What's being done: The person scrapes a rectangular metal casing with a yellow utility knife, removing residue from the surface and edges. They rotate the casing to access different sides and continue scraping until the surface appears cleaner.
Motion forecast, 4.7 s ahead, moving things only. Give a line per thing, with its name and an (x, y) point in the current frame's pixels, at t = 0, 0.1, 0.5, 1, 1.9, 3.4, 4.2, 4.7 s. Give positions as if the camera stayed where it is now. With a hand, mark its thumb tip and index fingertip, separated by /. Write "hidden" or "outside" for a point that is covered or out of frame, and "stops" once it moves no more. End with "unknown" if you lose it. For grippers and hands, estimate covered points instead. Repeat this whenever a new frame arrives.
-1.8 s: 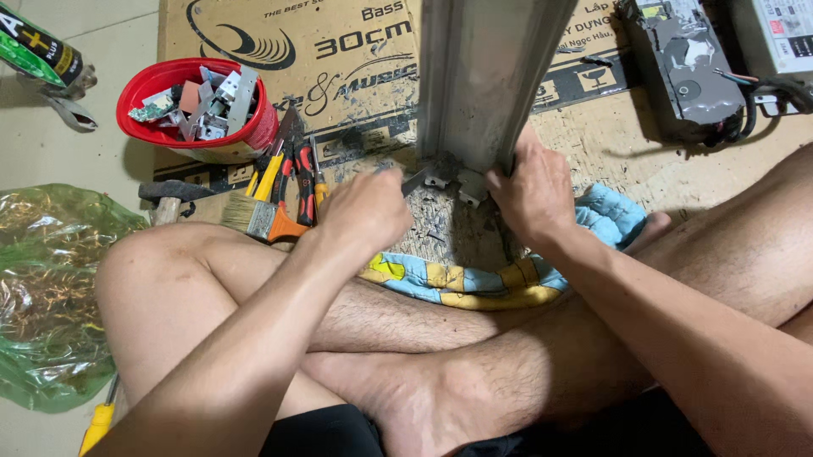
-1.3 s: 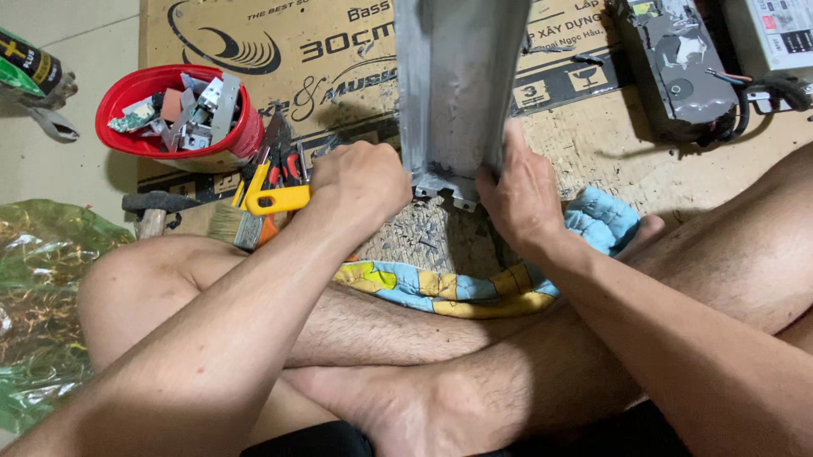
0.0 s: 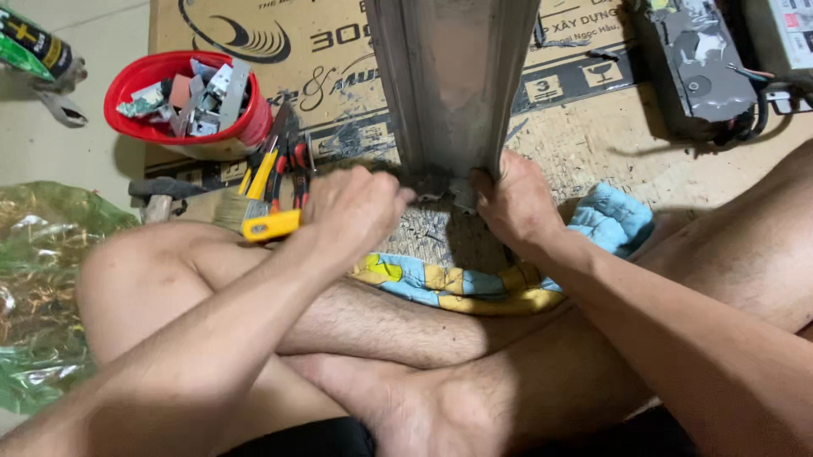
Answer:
rectangular grey metal casing: (452, 89) (446, 93) (451, 96) (449, 98) (449, 110) (441, 105) stops
yellow utility knife: (292, 222) (288, 224) (292, 206) (284, 201) (305, 226) stops
left hand: (403, 197)/(388, 214) (396, 202)/(376, 215) (392, 187)/(376, 201) (390, 182)/(371, 190) (404, 200)/(379, 206) (405, 204)/(382, 206) (405, 202)/(385, 206) (416, 203)/(392, 213)
right hand: (480, 179)/(479, 186) (477, 181)/(478, 183) (473, 183)/(473, 184) (478, 181)/(476, 180) (477, 176)/(481, 169) (471, 178)/(483, 178) stops

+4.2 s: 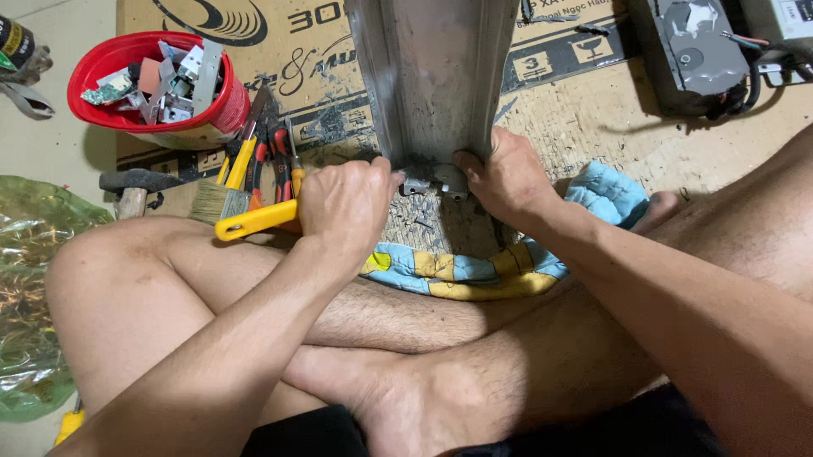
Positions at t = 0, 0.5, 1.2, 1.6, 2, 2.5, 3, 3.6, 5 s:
yellow utility knife: (290, 211) (295, 211) (289, 215) (308, 233) (318, 232) (300, 215) (295, 205) (296, 207) (296, 212)
left hand: (394, 182)/(374, 186) (405, 182)/(381, 193) (402, 178)/(385, 197) (423, 196)/(393, 210) (423, 206)/(401, 213) (400, 179)/(382, 201) (407, 183)/(382, 198) (403, 176)/(379, 194) (403, 186)/(381, 201)

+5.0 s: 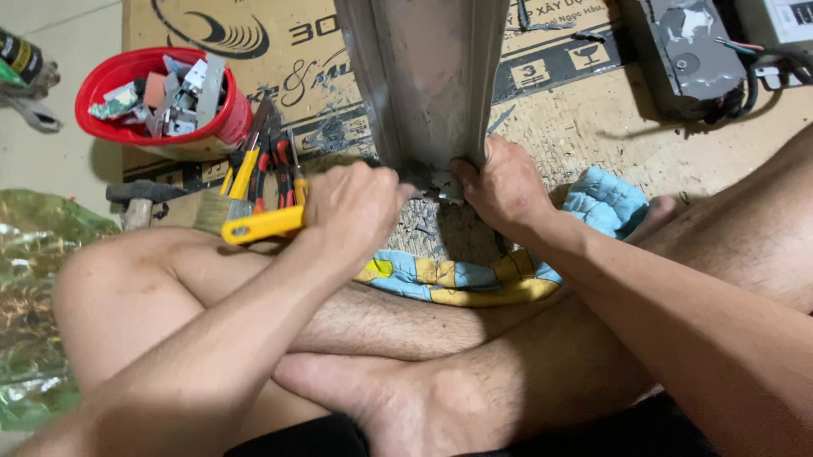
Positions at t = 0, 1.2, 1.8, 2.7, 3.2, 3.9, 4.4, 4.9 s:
yellow utility knife: (296, 218) (302, 214) (300, 212) (303, 214) (301, 213) (317, 215) (326, 232) (311, 233)
left hand: (402, 192)/(381, 207) (407, 183)/(385, 200) (398, 183)/(376, 195) (406, 188)/(382, 206) (408, 183)/(381, 199) (390, 189)/(392, 195) (394, 196)/(398, 204) (384, 203)/(383, 214)
right hand: (458, 163)/(470, 162) (461, 161)/(469, 165) (461, 164)/(467, 164) (461, 162)/(470, 162) (460, 163)/(468, 165) (461, 160)/(469, 164) (454, 177)/(459, 169) (454, 184)/(459, 167)

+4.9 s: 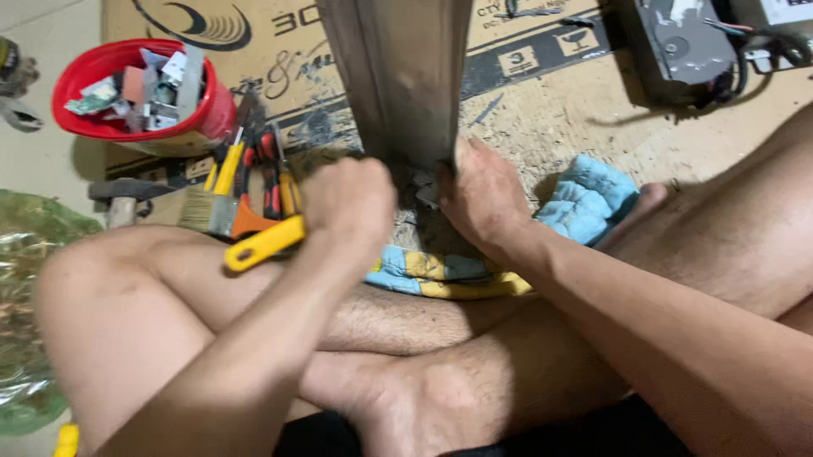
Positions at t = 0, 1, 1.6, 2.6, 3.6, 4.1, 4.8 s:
yellow utility knife: (297, 230) (293, 224) (288, 226) (284, 216) (289, 153) (277, 166) (279, 168)
left hand: (371, 197)/(371, 209) (368, 195)/(371, 202) (372, 210)/(366, 214) (376, 201)/(363, 208) (379, 183)/(357, 187) (370, 183)/(349, 189) (372, 183)/(358, 186)

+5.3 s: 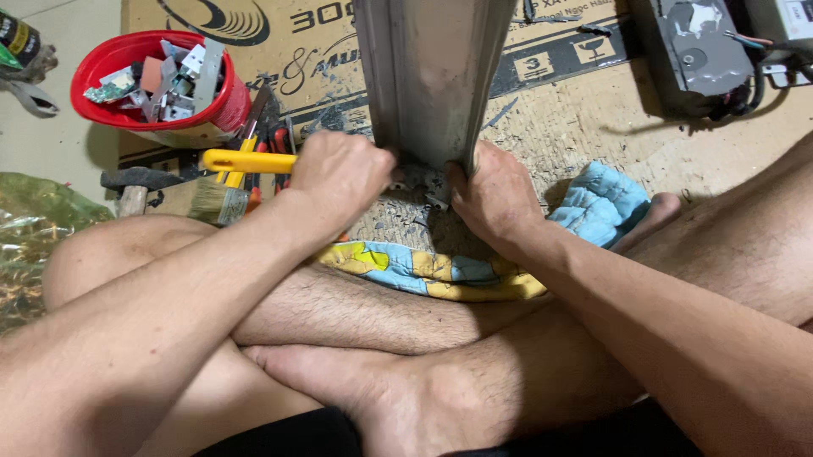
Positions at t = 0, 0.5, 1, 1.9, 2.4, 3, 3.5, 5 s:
yellow utility knife: (290, 164) (307, 138) (299, 153) (280, 189) (271, 212) (282, 166) (283, 171) (267, 181)
left hand: (375, 178)/(357, 187) (392, 172)/(376, 177) (396, 181)/(377, 186) (382, 184)/(363, 200) (381, 177)/(366, 193) (395, 190)/(372, 192) (393, 185)/(372, 187) (377, 173)/(359, 190)

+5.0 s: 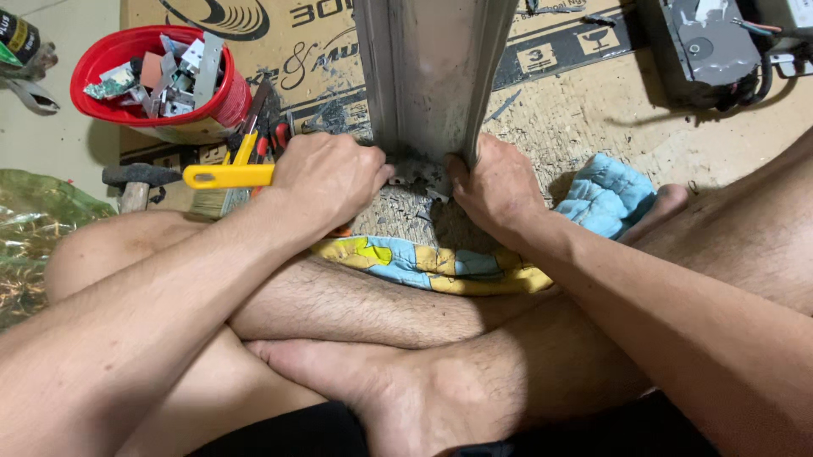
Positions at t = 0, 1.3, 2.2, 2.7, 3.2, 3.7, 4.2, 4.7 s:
rectangular grey metal casing: (432, 79) (431, 77) (429, 72) (427, 126) (396, 90) (389, 117) (379, 117) (377, 123)
yellow utility knife: (268, 175) (281, 195) (265, 195) (193, 233) (207, 243) (322, 127) (371, 96) (375, 102)
left hand: (379, 166)/(361, 184) (393, 165)/(376, 186) (380, 174)/(362, 186) (341, 171)/(326, 182) (364, 169)/(366, 171) (414, 132)/(417, 144) (458, 116)/(434, 129) (443, 123)/(433, 134)
right hand: (456, 160)/(468, 164) (451, 160)/(463, 162) (453, 161)/(465, 163) (473, 183)/(476, 178) (443, 144)/(486, 137) (486, 139)/(497, 111) (484, 130)/(490, 127) (483, 128)/(486, 128)

